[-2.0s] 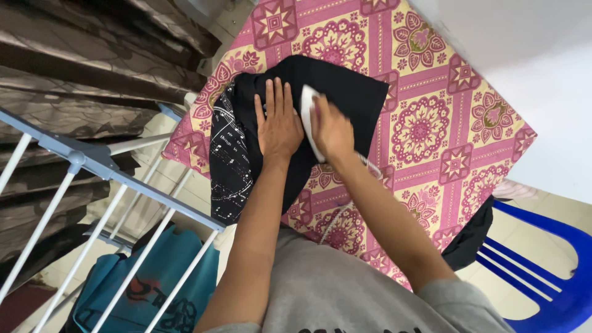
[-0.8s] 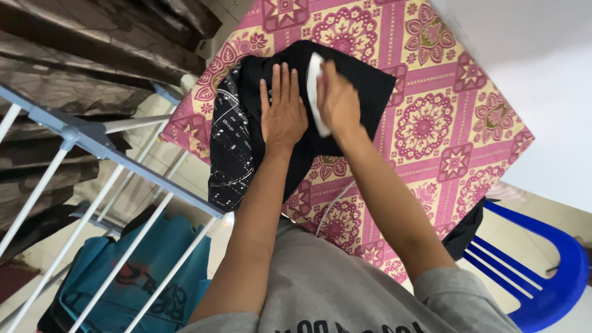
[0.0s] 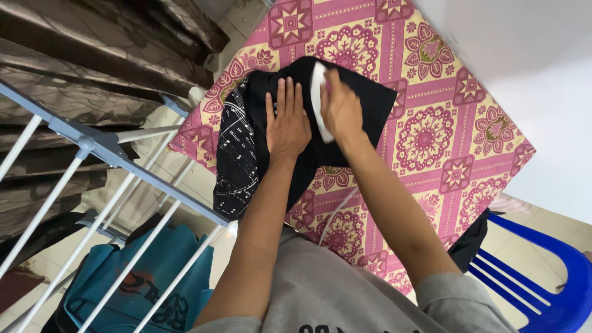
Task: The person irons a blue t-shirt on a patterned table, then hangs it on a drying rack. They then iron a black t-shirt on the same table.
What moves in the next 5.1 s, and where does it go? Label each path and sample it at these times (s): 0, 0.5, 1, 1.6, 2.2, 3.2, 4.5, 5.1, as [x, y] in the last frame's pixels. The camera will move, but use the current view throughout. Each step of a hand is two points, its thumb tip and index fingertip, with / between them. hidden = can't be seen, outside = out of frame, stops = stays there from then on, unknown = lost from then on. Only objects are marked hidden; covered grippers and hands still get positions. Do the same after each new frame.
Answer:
white and pink electric iron: [324, 102] [322, 107] [333, 143] [344, 116] [393, 124] [433, 180] stops
black t-shirt with white print: [276, 133] [276, 131] [277, 133] [277, 131] [281, 130] [289, 130] [274, 107] [293, 121]
left hand: [303, 112]/[296, 84] [302, 111]/[296, 84] [302, 112]/[295, 84] [302, 112]/[296, 84] [302, 111]/[296, 83] [297, 176]/[295, 149] unknown
right hand: [323, 85]/[326, 75] [323, 90]/[325, 79] [331, 130]/[334, 119] [348, 100]/[352, 91] [406, 107]/[409, 100] [420, 197]/[432, 191] [382, 144]/[375, 142] [396, 150]/[397, 149]

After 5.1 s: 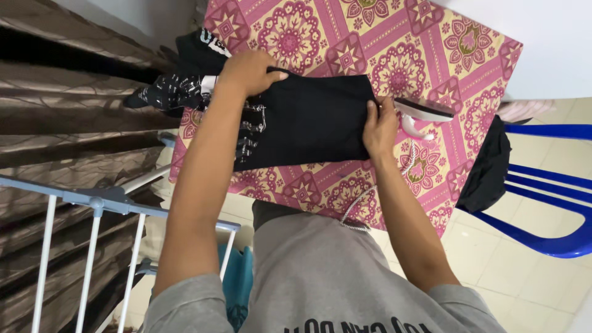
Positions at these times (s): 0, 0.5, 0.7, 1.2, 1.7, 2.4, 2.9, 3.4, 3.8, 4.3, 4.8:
black t-shirt with white print: [268, 116] [265, 97] [264, 95] [266, 96] [264, 97] [264, 102] [270, 114] [270, 117] [267, 120] [269, 112] [272, 115]
left hand: [284, 74]/[272, 69] [307, 68]/[302, 59] [320, 66]/[314, 57] [299, 90]/[298, 70] [297, 139]/[273, 116] [276, 162]/[281, 149] [290, 178]/[283, 173] [313, 113]/[311, 90] [325, 103]/[309, 75] [326, 124]/[310, 100] [328, 161]/[309, 139]
right hand: [369, 103]/[371, 102] [364, 91]/[366, 79] [361, 99]/[370, 76] [330, 128]/[344, 94] [343, 134]/[356, 103] [361, 127]/[359, 120] [366, 139]/[367, 138] [343, 79]/[345, 56] [345, 77]/[342, 63] [334, 110]/[341, 83] [357, 144]/[370, 121]

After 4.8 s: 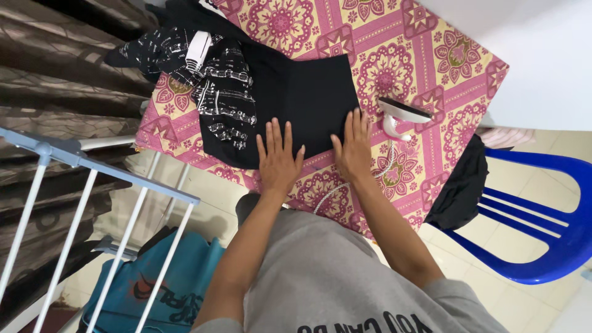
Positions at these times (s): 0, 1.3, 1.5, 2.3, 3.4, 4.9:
white and pink electric iron: [401, 116] [292, 108] [290, 137] [294, 96] [291, 143] [291, 134]
black t-shirt with white print: [254, 94] [248, 88] stops
left hand: [303, 147]/[287, 122] [271, 123]/[267, 95] stops
right hand: [335, 135]/[351, 114] [294, 97]/[300, 81] [292, 123]/[298, 106] [298, 80]/[303, 65] [292, 125]/[296, 108] [293, 117]/[297, 102]

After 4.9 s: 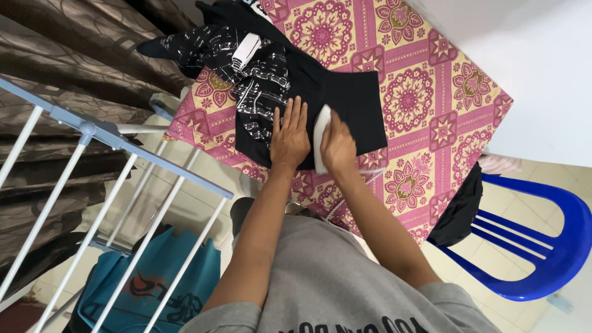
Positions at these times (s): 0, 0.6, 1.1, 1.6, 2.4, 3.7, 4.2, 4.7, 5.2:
white and pink electric iron: [325, 139] [325, 140] [343, 141] [354, 146] [324, 139] [325, 141] [329, 112] [328, 100] [324, 130]
right hand: [329, 123]/[333, 110] [329, 125]/[333, 110] [346, 127]/[352, 111] [358, 131]/[362, 115] [328, 125]/[333, 109] [328, 126]/[334, 112] [334, 95]/[338, 83] [335, 81]/[339, 69] [329, 115]/[334, 100]

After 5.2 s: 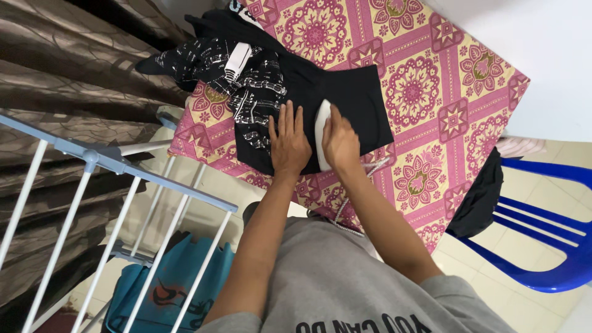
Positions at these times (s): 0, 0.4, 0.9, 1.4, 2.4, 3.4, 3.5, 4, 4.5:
white and pink electric iron: [326, 134] [341, 112] [361, 102] [372, 95] [339, 139] [325, 156] [325, 155] [325, 161] [325, 136]
left hand: [300, 132]/[298, 106] [302, 131]/[299, 106] [344, 108]/[345, 84] [344, 106]/[343, 83] [301, 137]/[297, 114] stops
right hand: [329, 118]/[333, 102] [345, 93]/[349, 77] [366, 83]/[372, 69] [378, 79]/[384, 65] [348, 125]/[353, 106] [329, 140]/[333, 126] [328, 142]/[332, 129] [327, 147]/[331, 133] [328, 121]/[331, 107]

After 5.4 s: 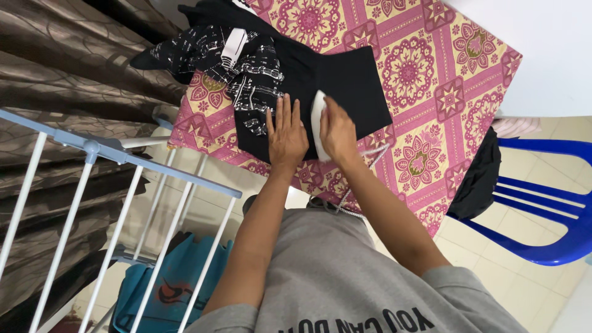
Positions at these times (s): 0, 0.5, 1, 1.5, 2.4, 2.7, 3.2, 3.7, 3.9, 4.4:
white and pink electric iron: [322, 125] [324, 140] [324, 127] [326, 85] [331, 85] [335, 106] [345, 104] [360, 73] [366, 98] [367, 91]
left hand: [300, 123]/[295, 99] [300, 124]/[295, 99] [300, 124]/[295, 99] [300, 123]/[294, 99] [309, 87]/[312, 60] stops
right hand: [325, 109]/[326, 96] [326, 126]/[329, 111] [327, 111]/[329, 96] [328, 69]/[329, 55] [333, 71]/[334, 58] [334, 94]/[336, 80] [344, 93]/[347, 77] [365, 57]/[369, 41] [370, 80]/[374, 64] [372, 73]/[376, 58]

